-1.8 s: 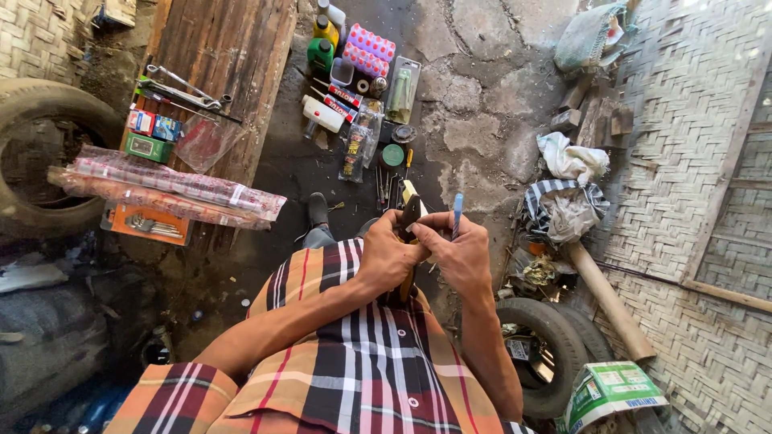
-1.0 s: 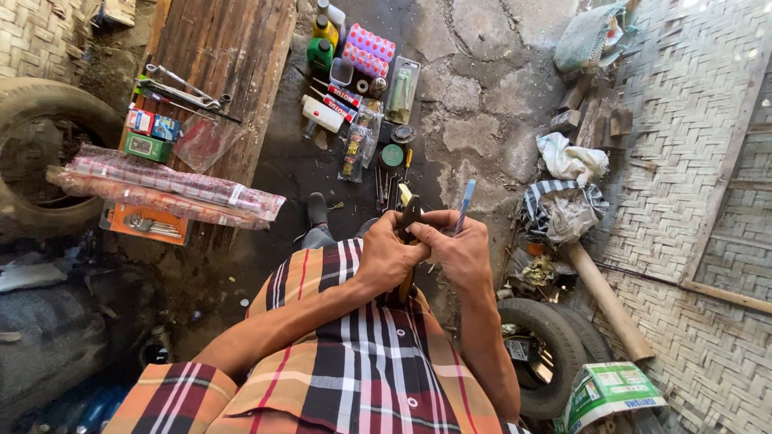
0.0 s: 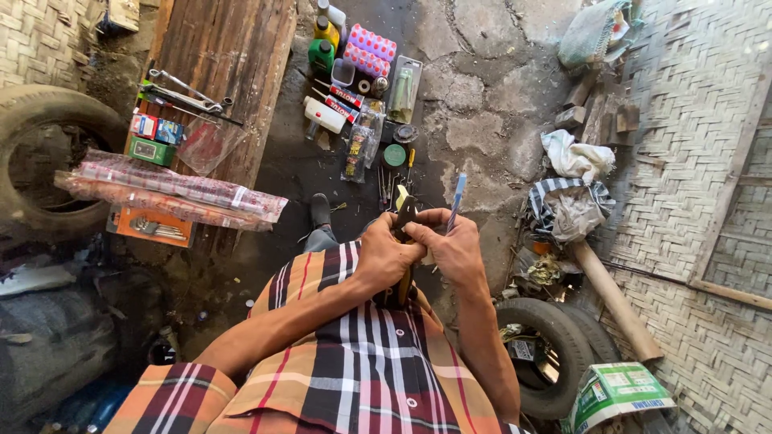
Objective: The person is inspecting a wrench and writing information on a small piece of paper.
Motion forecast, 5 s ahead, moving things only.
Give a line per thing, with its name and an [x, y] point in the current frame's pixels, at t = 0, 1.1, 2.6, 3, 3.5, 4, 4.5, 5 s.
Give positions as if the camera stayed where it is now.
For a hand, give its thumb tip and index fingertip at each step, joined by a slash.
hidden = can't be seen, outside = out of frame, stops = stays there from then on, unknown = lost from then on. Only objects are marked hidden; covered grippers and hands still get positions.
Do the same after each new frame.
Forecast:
yellow and black pliers: [404, 235] [400, 235] [379, 235] [366, 213] [329, 204] [261, 168] [143, 112] [109, 95]
blue pen: [456, 203] [449, 199] [415, 262] [374, 245] [376, 246] [358, 215] [299, 161] [268, 125]
pale yellow paper sheet: [402, 194] [401, 192] [393, 187] [377, 168] [351, 148] [210, 134] [137, 184] [91, 211]
left hand: [425, 242]/[411, 226] [423, 242]/[408, 224] [401, 204]/[393, 196] [387, 182]/[385, 178] [355, 155]/[348, 145] [219, 148]/[213, 143] [152, 191]/[147, 185] [103, 222]/[99, 217]
right hand: [410, 228]/[415, 220] [410, 225]/[414, 218] [396, 261]/[425, 236] [373, 246]/[407, 211] [361, 246]/[392, 205] [343, 214]/[361, 180] [279, 170]/[302, 136] [251, 142]/[271, 109]

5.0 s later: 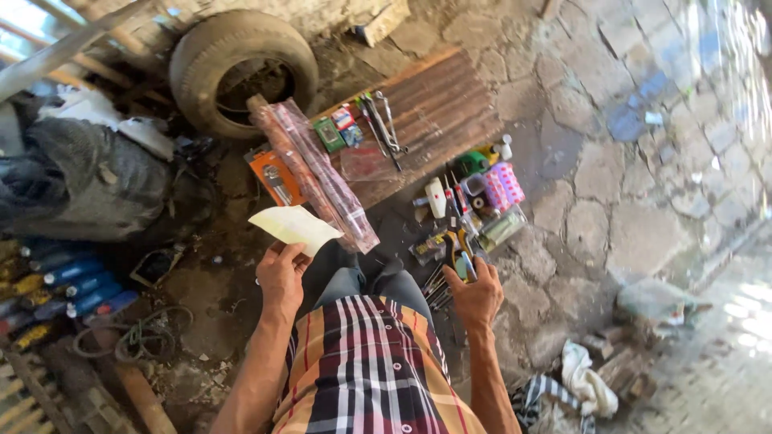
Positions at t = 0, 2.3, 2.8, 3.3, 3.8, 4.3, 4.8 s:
yellow and black pliers: [457, 245] [383, 102] [383, 105] [389, 116] stops
blue pen: [468, 266] [391, 145] [390, 145] [419, 180] [417, 201] [438, 235] [472, 307]
pale yellow paper sheet: [296, 228] hidden hidden [296, 262] [328, 195] [383, 213] [432, 262]
right hand: [447, 267]/[477, 255] [389, 151]/[401, 139] [392, 150]/[401, 142] [416, 185]/[419, 190] [403, 211]/[396, 222] [413, 235]/[401, 250] [438, 292]/[437, 299]

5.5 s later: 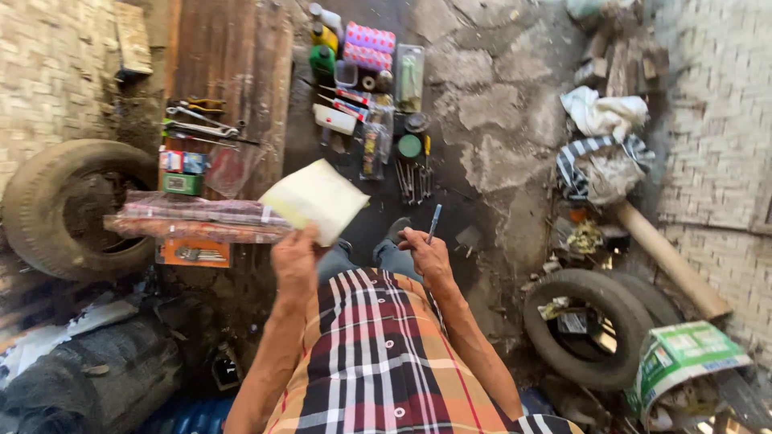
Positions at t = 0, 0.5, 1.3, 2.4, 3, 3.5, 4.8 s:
blue pen: [433, 224] [479, 241] [426, 229] [394, 210] [417, 220] [488, 226] [504, 201]
pale yellow paper sheet: [315, 200] [295, 239] [341, 242] [374, 257] [359, 244] [347, 216] [456, 161]
screwdriver with translucent purple handle: [410, 184] [410, 184] [410, 184] [407, 195] [416, 196] [468, 194] [460, 223]
left hand: [316, 226]/[320, 225] [296, 254]/[300, 250] [341, 261]/[339, 272] [371, 268]/[370, 272] [360, 259]/[359, 265] [348, 229]/[346, 228] [453, 191]/[465, 192]
right hand: [411, 230]/[401, 236] [456, 248]/[454, 254] [422, 234]/[426, 236] [399, 215]/[406, 213] [415, 226]/[420, 227] [467, 224]/[467, 222] [485, 200]/[476, 209]

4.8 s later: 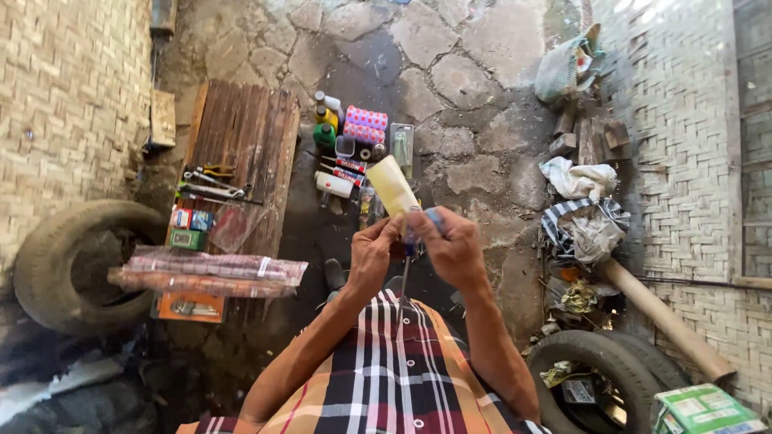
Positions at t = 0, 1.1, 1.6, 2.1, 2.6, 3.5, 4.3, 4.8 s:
blue pen: [435, 219] [475, 241] [466, 251] [434, 265] [441, 264] [504, 266] [465, 275] [461, 275]
pale yellow paper sheet: [393, 188] [394, 219] [386, 223] [384, 227] [386, 225] [396, 231] [390, 223] [387, 213]
screwdriver with translucent purple handle: [408, 251] [379, 235] [368, 236] [365, 242] [368, 244] [360, 246] stops
left hand: [396, 218]/[410, 221] [371, 227]/[390, 240] [387, 240]/[391, 242] [390, 248]/[394, 246] stops
right hand: [416, 217]/[414, 230] [431, 238]/[430, 245] [434, 243]/[428, 252] [408, 251]/[419, 237] [410, 251]/[415, 243] [456, 243]/[444, 240] [445, 248]/[419, 246] [415, 253]/[413, 244]

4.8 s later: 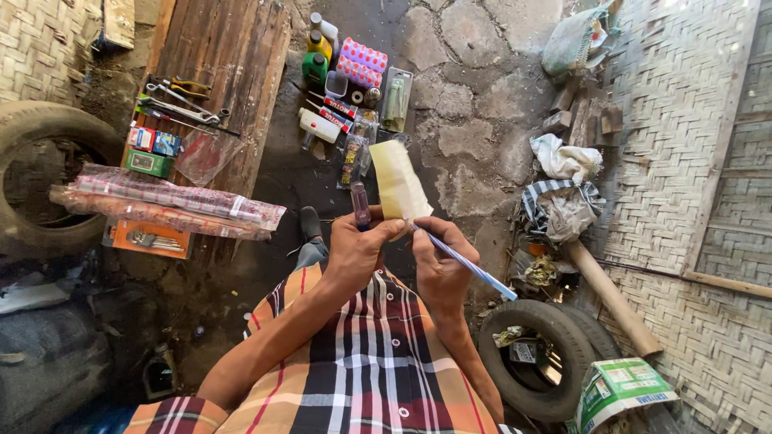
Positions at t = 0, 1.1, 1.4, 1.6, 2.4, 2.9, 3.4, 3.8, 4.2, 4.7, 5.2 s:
blue pen: [468, 263] [473, 258] [476, 258] [476, 259] [453, 219] [452, 219] [476, 194] [442, 168] [437, 163] stops
pale yellow paper sheet: [399, 182] [402, 178] [403, 178] [402, 179] [394, 191] [396, 192] [417, 203] [435, 221] [434, 218] [435, 224] [440, 233]
screwdriver with translucent purple handle: [361, 212] [362, 212] [363, 212] [362, 213] [362, 212] [365, 212] [387, 200] [406, 206] [404, 201] stops
left hand: [398, 220]/[403, 216] [399, 220]/[405, 219] [399, 221]/[404, 220] [398, 220]/[405, 216] [398, 220]/[403, 214] [400, 220]/[405, 214] [414, 214]/[418, 208] [426, 227]/[427, 225] [425, 225]/[427, 220] [424, 224]/[427, 220] [425, 225]/[420, 225]
right hand: [422, 230]/[421, 220] [424, 227]/[421, 218] [427, 226]/[423, 218] [425, 227]/[421, 219] [431, 221]/[427, 220] [422, 220]/[422, 219] [441, 205]/[441, 202] [423, 192]/[426, 191] [417, 192]/[418, 191] [415, 190]/[416, 184] [412, 192]/[416, 184]

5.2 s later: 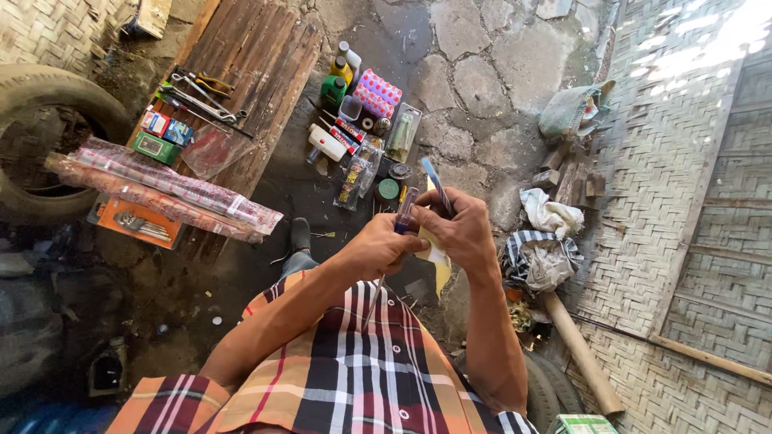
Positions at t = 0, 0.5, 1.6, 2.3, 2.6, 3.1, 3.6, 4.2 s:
blue pen: [438, 186] [432, 174] [420, 175] [416, 180] [413, 169] [414, 217] [313, 220] [266, 160]
pale yellow paper sheet: [438, 251] [437, 263] [433, 265] [429, 266] [429, 268] [381, 174] [297, 143] [257, 123]
screwdriver with translucent purple handle: [404, 218] [404, 220] [404, 217] [403, 217] [401, 217] [346, 180] [260, 153] [216, 119]
left hand: [425, 243]/[420, 242] [424, 245]/[418, 245] [422, 242]/[415, 245] [420, 240]/[420, 240] [418, 239]/[415, 241] [376, 193]/[381, 186] [294, 157]/[293, 153] [261, 138]/[266, 129]
right hand: [417, 209]/[420, 203] [416, 209]/[419, 193] [416, 198]/[410, 208] [399, 214]/[405, 211] [410, 196]/[409, 208] [397, 228]/[397, 230] [302, 237]/[308, 240] [254, 177]/[266, 181]

